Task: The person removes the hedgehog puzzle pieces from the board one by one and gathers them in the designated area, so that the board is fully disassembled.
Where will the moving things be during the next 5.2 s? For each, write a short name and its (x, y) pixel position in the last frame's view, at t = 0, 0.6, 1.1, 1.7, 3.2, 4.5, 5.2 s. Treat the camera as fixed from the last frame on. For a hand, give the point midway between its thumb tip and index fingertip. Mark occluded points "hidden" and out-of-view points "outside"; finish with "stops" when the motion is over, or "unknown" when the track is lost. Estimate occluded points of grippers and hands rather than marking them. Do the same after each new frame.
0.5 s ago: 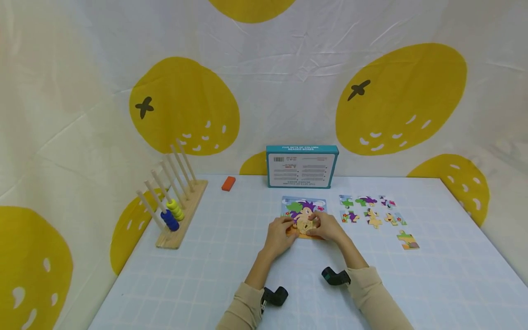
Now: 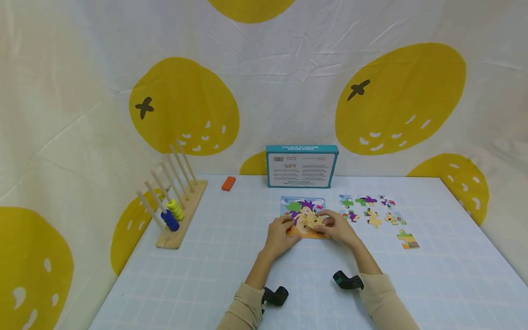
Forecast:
tan hedgehog body puzzle piece: (313, 223) (360, 224) (380, 234) (380, 237) hidden (381, 239) (381, 239)
right hand: (315, 224) (365, 222) (386, 232) (380, 238) (358, 213) (292, 224) (293, 229)

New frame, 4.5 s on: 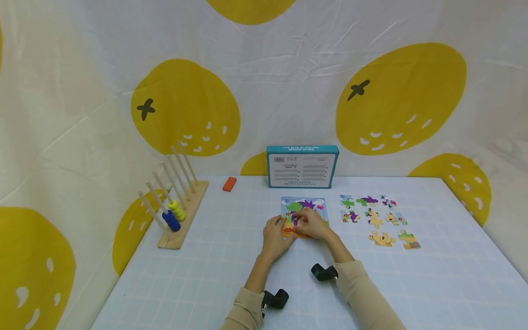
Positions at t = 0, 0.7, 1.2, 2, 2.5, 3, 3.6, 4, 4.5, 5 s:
orange and green corner puzzle piece: (290, 226) (289, 226) (289, 226) (289, 226) (290, 226) (291, 225) (308, 224) (337, 222) (355, 231) hidden
right hand: (292, 224) (293, 229) (294, 229) (294, 229) (294, 228) (295, 225) (310, 220) (341, 220) (359, 228) unknown

